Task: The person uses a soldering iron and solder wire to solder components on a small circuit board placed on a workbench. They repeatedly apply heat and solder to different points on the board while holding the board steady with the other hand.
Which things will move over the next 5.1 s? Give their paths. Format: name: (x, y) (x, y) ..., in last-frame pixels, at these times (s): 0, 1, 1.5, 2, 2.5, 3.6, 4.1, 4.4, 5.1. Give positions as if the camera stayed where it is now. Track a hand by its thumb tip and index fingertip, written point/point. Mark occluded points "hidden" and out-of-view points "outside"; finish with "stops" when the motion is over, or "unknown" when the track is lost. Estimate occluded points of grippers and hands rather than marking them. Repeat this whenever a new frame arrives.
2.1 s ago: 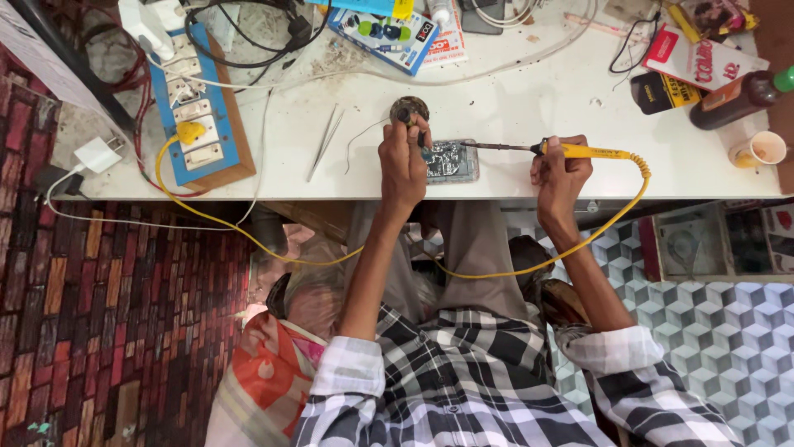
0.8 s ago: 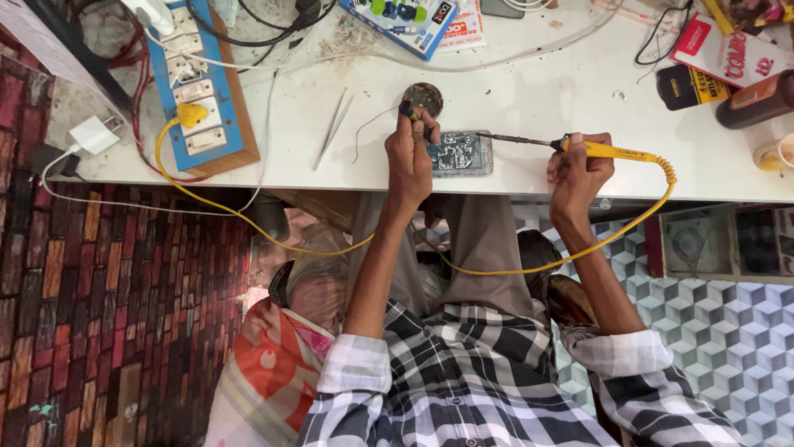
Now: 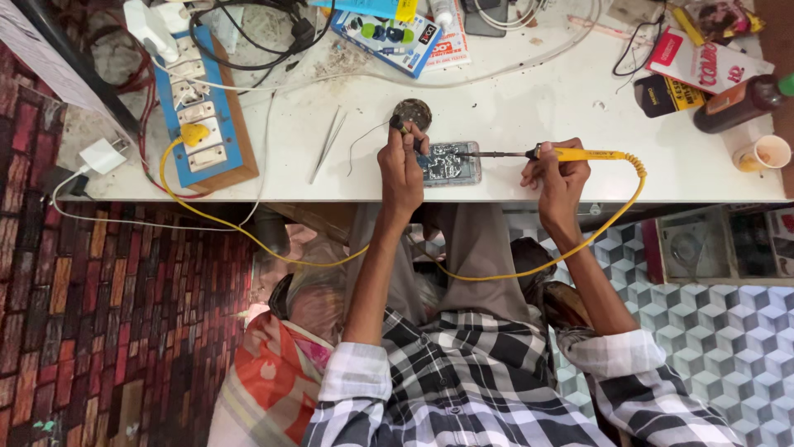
yellow soldering iron: (547, 154) (540, 158) (543, 157) (542, 159) (552, 164) (547, 160) (560, 167) stops
right hand: (547, 144)/(547, 155) (541, 149)/(539, 159) (543, 151)/(542, 158) (540, 150)/(543, 159) (554, 150)/(553, 162) (547, 153)/(549, 161) (561, 153)/(561, 169) stops

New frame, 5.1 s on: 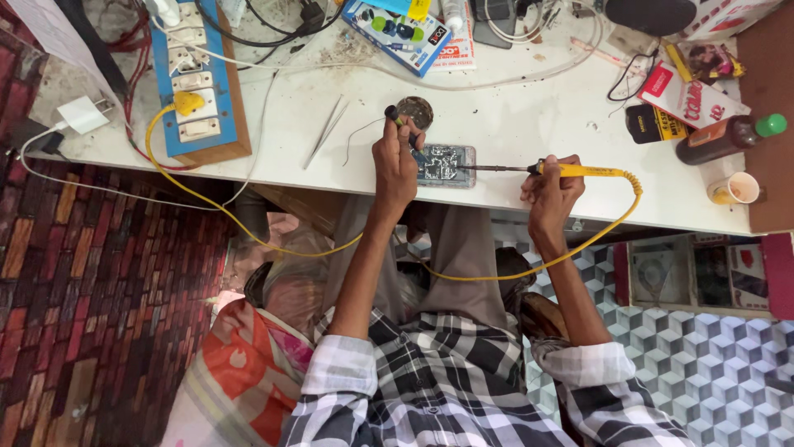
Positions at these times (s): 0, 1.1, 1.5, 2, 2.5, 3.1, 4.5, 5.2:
small black and green screwdriver: (399, 122) (400, 117) (401, 116) (400, 118) (400, 121) (424, 113) (430, 123) (433, 122)
left hand: (405, 119)/(416, 124) (403, 117)/(414, 123) (405, 119)/(414, 126) (404, 117)/(414, 122) (406, 121)/(413, 123) (428, 115)/(439, 123) (436, 127)/(439, 125) (434, 126)/(439, 114)

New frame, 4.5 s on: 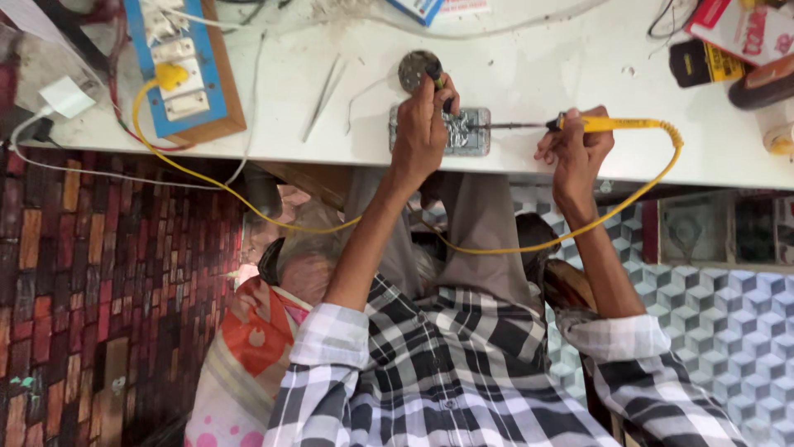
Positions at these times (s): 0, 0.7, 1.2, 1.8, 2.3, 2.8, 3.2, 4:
yellow soldering iron: (571, 124) (569, 127) (565, 130) (563, 131) (560, 131) (557, 132) (552, 133) (535, 155)
left hand: (445, 88)/(449, 86) (443, 88)/(448, 73) (442, 91)/(449, 79) (442, 88)/(449, 78) (440, 94)/(441, 54) (439, 94)/(443, 66) (441, 90)/(446, 78) (444, 85)/(452, 84)
right hand: (575, 109)/(572, 126) (571, 114)/(570, 128) (562, 115)/(568, 129) (564, 116)/(566, 130) (559, 117)/(566, 130) (559, 119)/(565, 132) (549, 119)/(557, 133) (525, 134)/(538, 144)

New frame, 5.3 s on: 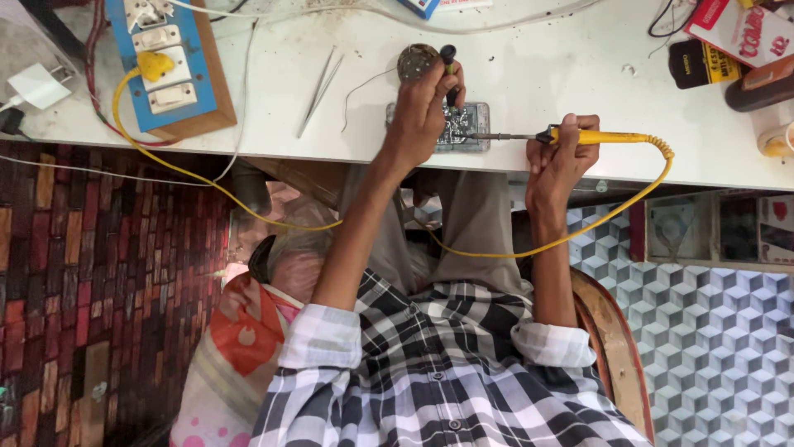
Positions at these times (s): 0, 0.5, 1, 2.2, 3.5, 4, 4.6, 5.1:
yellow soldering iron: (566, 137) (561, 137) (559, 135) (563, 127) (556, 121) (552, 124) (552, 129) (587, 114)
small black and green screwdriver: (449, 70) (438, 72) (440, 76) (440, 86) (435, 80) stops
left hand: (454, 73)/(459, 80) (443, 74)/(450, 75) (443, 78)/(448, 81) (441, 87)/(446, 91) (439, 81)/(445, 86) stops
right hand: (573, 115)/(567, 136) (573, 115)/(566, 133) (571, 114)/(562, 130) (573, 106)/(565, 124) (563, 102)/(556, 118) (559, 103)/(559, 121) (556, 109)/(553, 128) (600, 96)/(588, 110)

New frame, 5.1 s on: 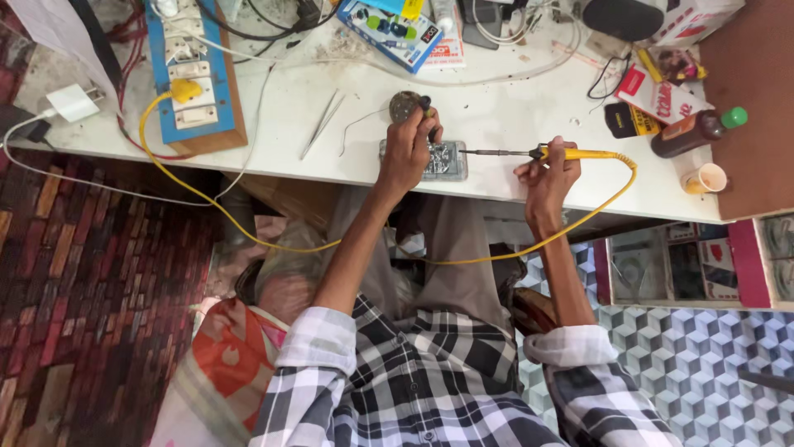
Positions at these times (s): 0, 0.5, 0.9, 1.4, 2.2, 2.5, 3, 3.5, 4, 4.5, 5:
yellow soldering iron: (550, 153) (537, 161) (536, 165) (534, 163) (534, 163) (532, 164) stops
right hand: (559, 139)/(550, 150) (542, 149)/(540, 161) (541, 153)/(539, 164) (539, 152)/(538, 162) (539, 152)/(538, 162) (536, 152)/(536, 163) stops

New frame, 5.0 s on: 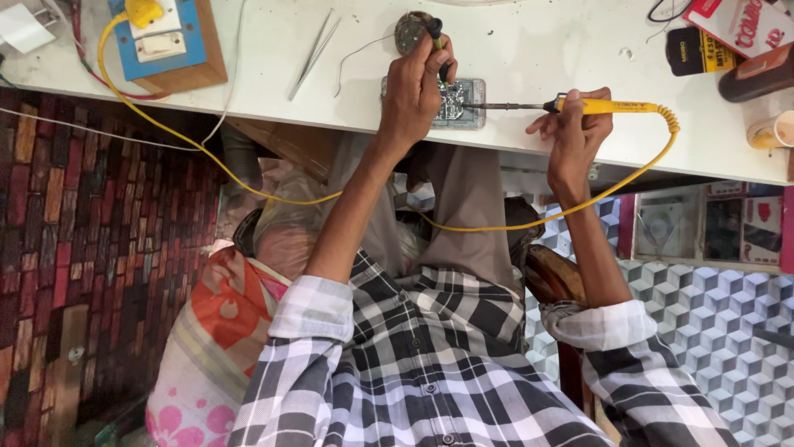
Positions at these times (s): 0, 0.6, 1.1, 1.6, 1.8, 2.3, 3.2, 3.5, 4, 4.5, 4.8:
small black and green screwdriver: (438, 45) (440, 45) (439, 47) (440, 46) (441, 45) (444, 46) (443, 48) (446, 54) (443, 68) (445, 68) (439, 43)

